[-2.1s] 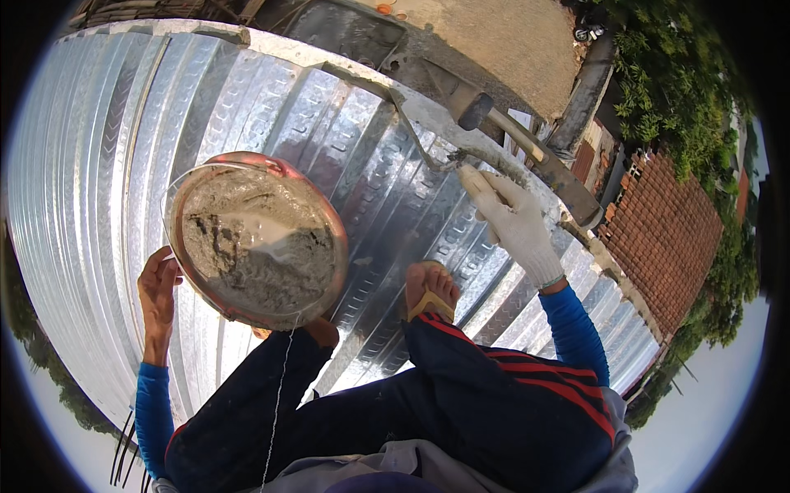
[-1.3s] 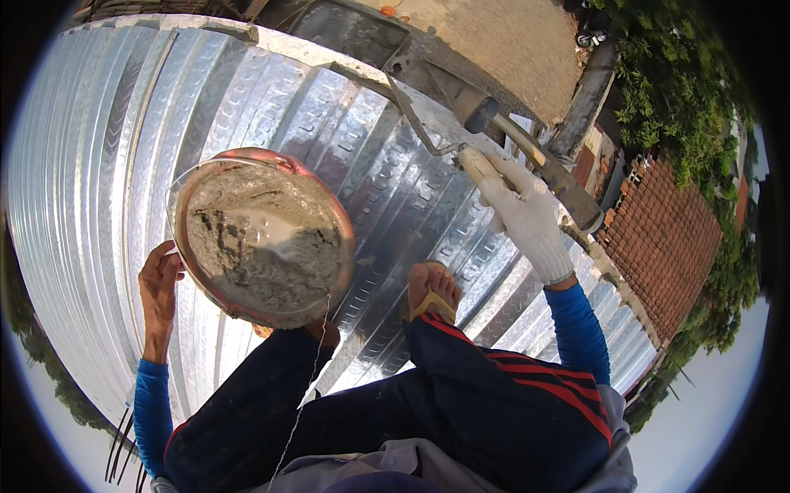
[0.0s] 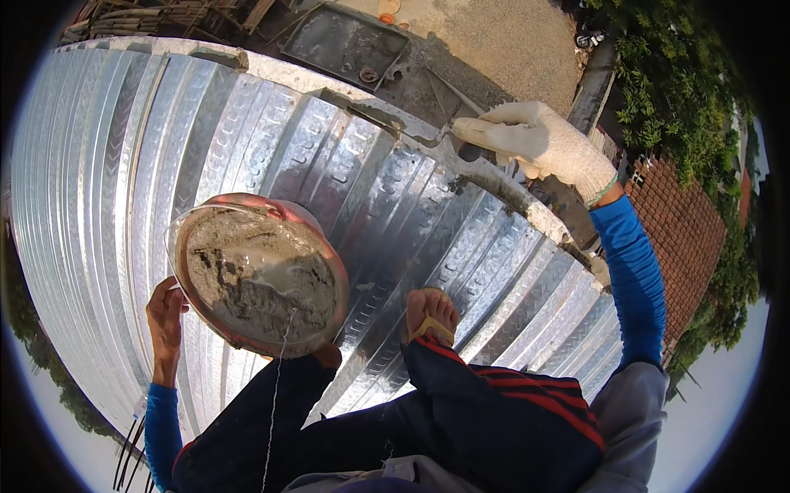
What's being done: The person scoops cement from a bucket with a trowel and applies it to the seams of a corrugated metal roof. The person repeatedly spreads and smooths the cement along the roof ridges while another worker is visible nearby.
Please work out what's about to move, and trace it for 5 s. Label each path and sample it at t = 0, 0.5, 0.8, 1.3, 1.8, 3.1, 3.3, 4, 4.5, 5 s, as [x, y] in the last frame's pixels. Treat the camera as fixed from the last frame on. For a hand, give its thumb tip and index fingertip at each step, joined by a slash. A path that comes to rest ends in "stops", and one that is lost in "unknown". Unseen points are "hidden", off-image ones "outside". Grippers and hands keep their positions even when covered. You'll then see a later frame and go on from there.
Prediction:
steel trowel with wooden handle: [413, 133] [409, 127] [397, 116] [380, 105] [320, 272] [303, 250] [272, 274] [303, 305] stops
left hand: [178, 288]/[177, 277] [178, 284]/[177, 270] [176, 286]/[179, 274] [179, 277]/[181, 264] [167, 274]/[176, 257] [185, 282]/[185, 261] [184, 280]/[184, 260] [180, 274]/[183, 263] [170, 271]/[172, 261] [168, 272]/[170, 260]
right hand: [473, 130]/[483, 136] [464, 119]/[472, 125] [441, 110]/[459, 127] [431, 93]/[450, 110] [447, 307]/[422, 231] [441, 328]/[391, 291] [388, 328]/[334, 323] [387, 371]/[354, 335] [358, 386]/[328, 352] [353, 384]/[324, 348]

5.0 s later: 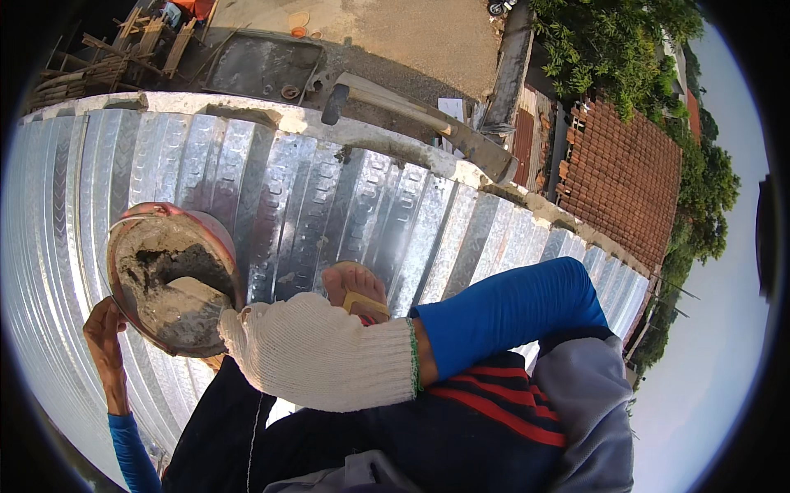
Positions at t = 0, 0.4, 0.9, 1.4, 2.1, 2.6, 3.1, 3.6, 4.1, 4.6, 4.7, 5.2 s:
steel trowel with wooden handle: [210, 302] [214, 301] [214, 300] [220, 297] [217, 272] [218, 164] [251, 95] [259, 88] [248, 106] [265, 121] [270, 121] [260, 91]
right hand: [274, 370]/[236, 337] [301, 343]/[268, 303] [297, 340]/[263, 302] [299, 322]/[258, 273] [313, 293]/[268, 248] [329, 204]/[296, 136] [334, 104]/[319, 67] [330, 98]/[311, 63] [335, 128]/[309, 107] [342, 177]/[321, 156] [355, 186]/[333, 160] [340, 143]/[310, 114]

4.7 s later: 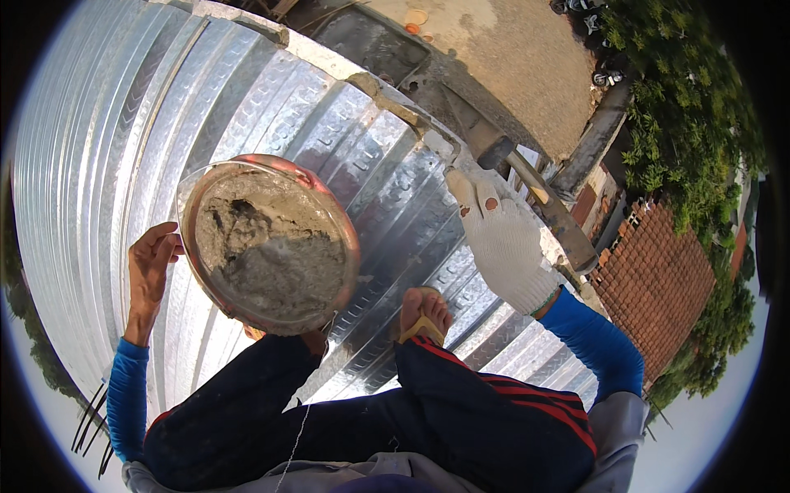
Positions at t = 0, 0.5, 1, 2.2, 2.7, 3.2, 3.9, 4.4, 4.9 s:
steel trowel with wooden handle: [423, 129] [429, 98] [416, 122] [433, 140] [445, 167] [456, 164] [420, 141] [415, 129] [407, 120]
right hand: [478, 229]/[467, 197] [482, 185]/[470, 148] [453, 203]/[449, 171] [466, 248]/[458, 219] [444, 263]/[457, 239] [444, 256]/[464, 226] [428, 239]/[437, 204] [429, 230]/[435, 193] [425, 201]/[426, 173]

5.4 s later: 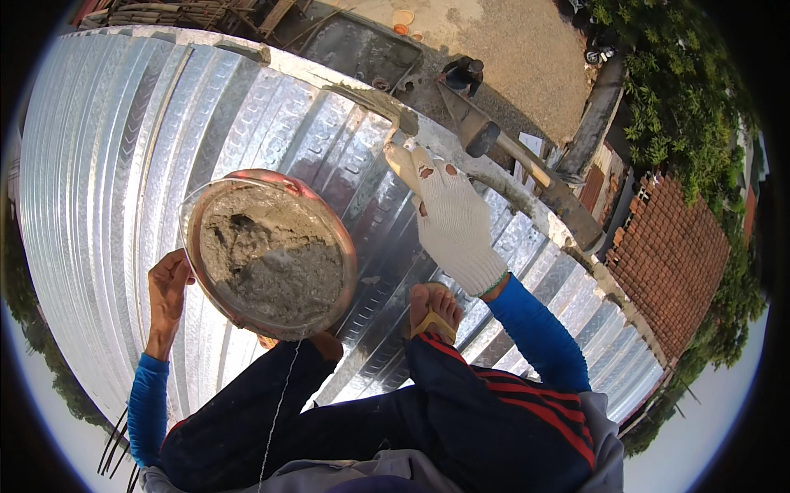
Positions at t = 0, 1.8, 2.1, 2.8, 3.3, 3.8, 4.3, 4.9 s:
steel trowel with wooden handle: [393, 117] [374, 110] [375, 103] [436, 143] [430, 137] [411, 133] [402, 125] [415, 132]
right hand: [423, 206]/[423, 171] [415, 178]/[415, 149] [431, 165]/[421, 137] [456, 226]/[466, 203] [449, 216]/[457, 190] [437, 215]/[442, 188] [425, 217]/[426, 181] [445, 216]/[456, 183]

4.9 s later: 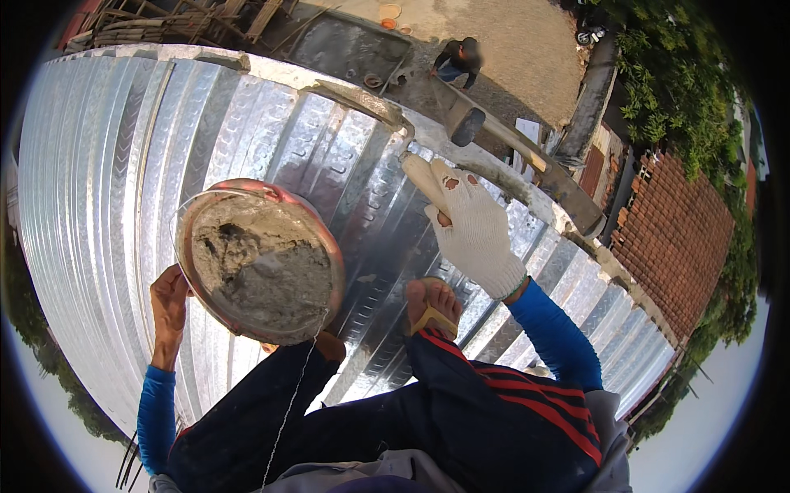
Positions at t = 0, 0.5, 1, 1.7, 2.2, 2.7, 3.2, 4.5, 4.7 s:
steel trowel with wooden handle: [397, 126] [389, 116] [400, 104] [404, 119] [395, 109] [391, 107] [378, 104] [419, 116] [418, 118]
left hand: [185, 274]/[194, 267] [186, 276]/[194, 270] [187, 278]/[196, 276] [187, 279]/[195, 277] [187, 283]/[196, 280] [187, 282]/[196, 278] [187, 281]/[197, 283] [161, 278]/[176, 271] [156, 277]/[178, 270]
right hand: [434, 209]/[444, 175] [446, 177]/[459, 147] [466, 141]/[469, 125] [455, 153]/[457, 119] [450, 123]/[446, 87] [442, 120]/[441, 88] [433, 115]/[428, 82] [463, 148]/[467, 122] [459, 155]/[461, 120]

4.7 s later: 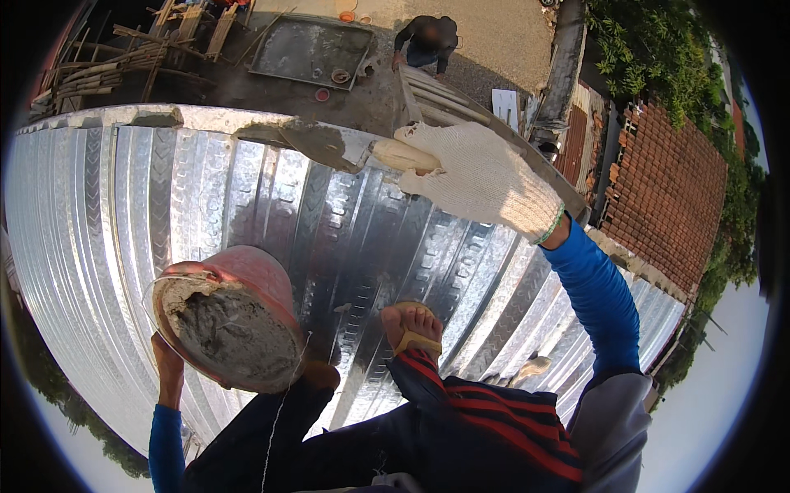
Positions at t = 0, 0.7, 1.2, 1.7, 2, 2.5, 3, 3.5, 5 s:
steel trowel with wooden handle: [348, 149] [391, 187] [382, 188] [388, 184] [407, 194] [367, 178] [341, 151] [344, 147] [299, 139]
left hand: [152, 336]/[171, 322] [159, 347]/[183, 324] [161, 345]/[182, 327] [161, 345]/[184, 327] [173, 333]/[187, 331] [165, 340]/[187, 334] [178, 334]/[189, 340] [170, 338]/[189, 332] [183, 338]/[192, 339]
right hand: [400, 184]/[400, 138] [457, 218]/[463, 173] [444, 223]/[448, 182] [452, 222]/[457, 182] [472, 227]/[478, 187] [439, 199]/[438, 152] [409, 164]/[411, 123] [421, 164]/[417, 117] [353, 132]/[357, 95]

